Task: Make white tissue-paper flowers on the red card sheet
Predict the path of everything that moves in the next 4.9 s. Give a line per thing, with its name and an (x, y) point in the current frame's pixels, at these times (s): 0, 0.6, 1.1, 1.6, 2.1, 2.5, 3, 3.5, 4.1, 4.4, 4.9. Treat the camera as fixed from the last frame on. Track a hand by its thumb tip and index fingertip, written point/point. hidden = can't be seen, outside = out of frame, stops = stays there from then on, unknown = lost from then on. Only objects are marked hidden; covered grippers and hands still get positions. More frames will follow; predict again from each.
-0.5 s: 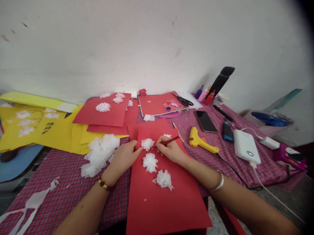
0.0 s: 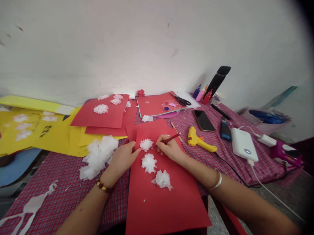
right hand: (158, 145)/(158, 146) (158, 146)/(158, 147) (158, 143)/(159, 144) (158, 145)/(159, 145) (158, 146)/(158, 147) (156, 148)/(157, 149) (155, 148)/(157, 150) (151, 148)/(153, 149) stops

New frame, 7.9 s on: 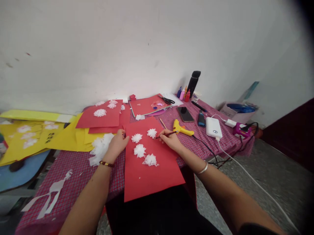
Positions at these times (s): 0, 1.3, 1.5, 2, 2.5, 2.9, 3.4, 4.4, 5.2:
red pencil: (166, 134) (166, 136) (167, 135) (166, 137) (164, 141) (161, 144) (168, 127) (165, 133) (165, 133)
left hand: (128, 137)/(126, 133) (126, 142)/(126, 143) stops
right hand: (161, 136)/(160, 137) (161, 138)/(160, 139) (162, 136)/(161, 138) (160, 138)/(160, 140) (157, 144)/(157, 145) (155, 148)/(155, 149) (160, 131)/(161, 132) (158, 137)/(157, 139) (158, 137)/(157, 138)

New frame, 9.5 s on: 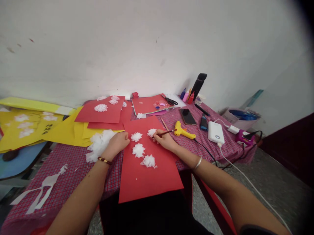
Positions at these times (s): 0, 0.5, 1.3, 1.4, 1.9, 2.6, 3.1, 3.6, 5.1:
right hand: (154, 136)/(154, 138) (156, 137)/(157, 138) (156, 137)/(156, 139) (157, 137)/(156, 139) (157, 136)/(157, 138) (156, 142)/(155, 142) (158, 141)/(157, 141) (155, 143)/(154, 144) (158, 141)/(157, 142)

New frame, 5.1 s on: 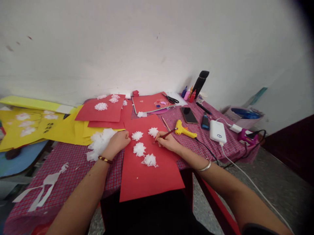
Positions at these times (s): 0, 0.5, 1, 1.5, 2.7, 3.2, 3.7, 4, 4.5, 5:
right hand: (159, 140)/(158, 141) (161, 140)/(160, 141) (155, 141)/(154, 142) (156, 140)/(154, 141) (155, 140)/(154, 142) (156, 139)/(154, 141) (156, 138)/(155, 140) (156, 140)/(154, 142) (156, 141)/(155, 143) (159, 133)/(158, 135)

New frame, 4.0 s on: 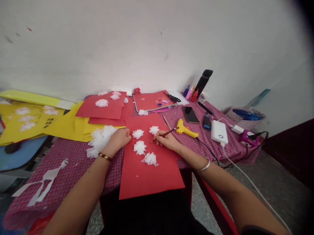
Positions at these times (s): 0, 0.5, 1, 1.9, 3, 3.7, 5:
red pencil: (165, 134) (165, 134) (168, 130) (180, 128) (164, 113) (175, 107) hidden
red card sheet with four white tissue flowers: (150, 155) (150, 155) (151, 155) (156, 149) (146, 138) (158, 136) (158, 136)
left hand: (127, 136)/(127, 138) (128, 135)/(127, 137) (127, 135)/(128, 136) (138, 129)/(136, 135) (127, 122)/(126, 121) (133, 132)/(133, 134) (135, 135)/(128, 139)
right hand: (157, 138)/(155, 140) (157, 140)/(156, 141) (160, 132)/(159, 134) (170, 126)/(166, 128) (159, 117)/(157, 115) (173, 105)/(167, 108) (152, 122)/(149, 125)

